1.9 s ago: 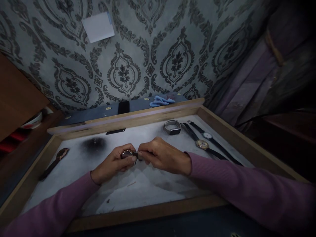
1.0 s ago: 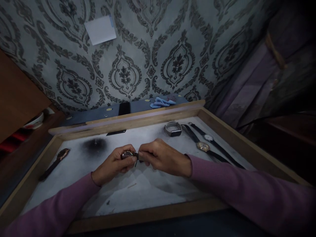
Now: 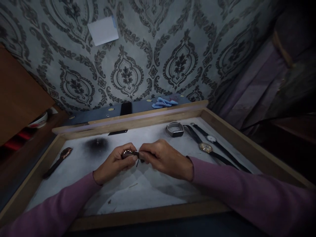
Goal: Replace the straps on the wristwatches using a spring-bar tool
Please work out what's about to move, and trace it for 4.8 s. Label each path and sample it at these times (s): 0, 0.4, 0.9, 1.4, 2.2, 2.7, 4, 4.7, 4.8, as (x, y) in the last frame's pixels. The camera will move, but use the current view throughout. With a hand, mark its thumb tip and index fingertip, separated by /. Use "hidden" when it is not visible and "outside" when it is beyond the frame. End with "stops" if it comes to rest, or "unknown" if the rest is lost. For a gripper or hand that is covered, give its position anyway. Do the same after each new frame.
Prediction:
silver wristwatch: (128, 153) (128, 153) (129, 154) (129, 154) (129, 155) (130, 155) (131, 157) stops
thin spring-bar tool: (138, 162) (138, 162) (138, 162) (137, 162) (137, 162) (138, 161) (141, 154) stops
left hand: (139, 156)/(135, 159) (139, 156)/(135, 159) (139, 157)/(136, 160) (139, 157)/(136, 162) (139, 159)/(137, 162) (140, 159)/(137, 162) (142, 160)/(139, 163) stops
right hand: (141, 154)/(143, 162) (141, 154)/(142, 162) (141, 154)/(143, 163) (141, 155)/(145, 165) (142, 156)/(147, 167) (142, 156)/(148, 167) (145, 157)/(153, 167) stops

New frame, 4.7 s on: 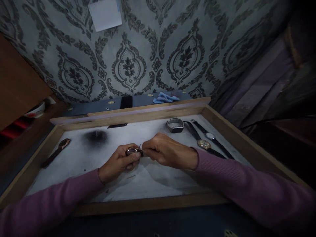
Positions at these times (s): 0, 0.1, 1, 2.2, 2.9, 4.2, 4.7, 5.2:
silver wristwatch: (132, 151) (132, 151) (132, 150) (131, 150) (131, 149) (129, 145) (128, 150) (128, 147)
left hand: (143, 153)/(138, 156) (143, 152)/(138, 156) (144, 154)/(137, 157) (143, 153)/(138, 155) (142, 152)/(136, 154) (138, 151)/(136, 148) (136, 150)/(135, 150) (138, 151)/(135, 150)
right hand: (146, 151)/(154, 160) (146, 150)/(154, 159) (146, 151)/(151, 160) (144, 150)/(150, 160) (143, 147)/(147, 157) (141, 146)/(144, 155) stops

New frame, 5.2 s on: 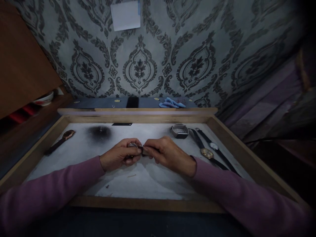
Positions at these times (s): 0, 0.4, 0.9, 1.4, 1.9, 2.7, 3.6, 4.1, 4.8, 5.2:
left hand: (144, 150)/(140, 150) (143, 151)/(139, 150) (142, 150)/(137, 147) stops
right hand: (145, 148)/(147, 157) (143, 148)/(146, 157) (143, 146)/(145, 155) (141, 136)/(145, 146) (144, 138)/(147, 145) (145, 141)/(147, 144) (142, 144)/(147, 149) stops

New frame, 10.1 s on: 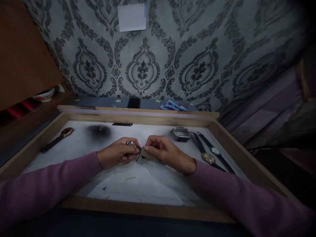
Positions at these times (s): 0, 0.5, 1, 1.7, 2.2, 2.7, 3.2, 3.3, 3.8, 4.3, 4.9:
right hand: (140, 149)/(147, 151) (139, 149)/(148, 151) (140, 149)/(148, 151) (143, 148)/(149, 153) (144, 145)/(143, 151) (145, 146)/(143, 150) (145, 146)/(144, 150) (145, 146)/(144, 150) (144, 147)/(145, 152) (145, 145)/(144, 151) (145, 143)/(146, 152)

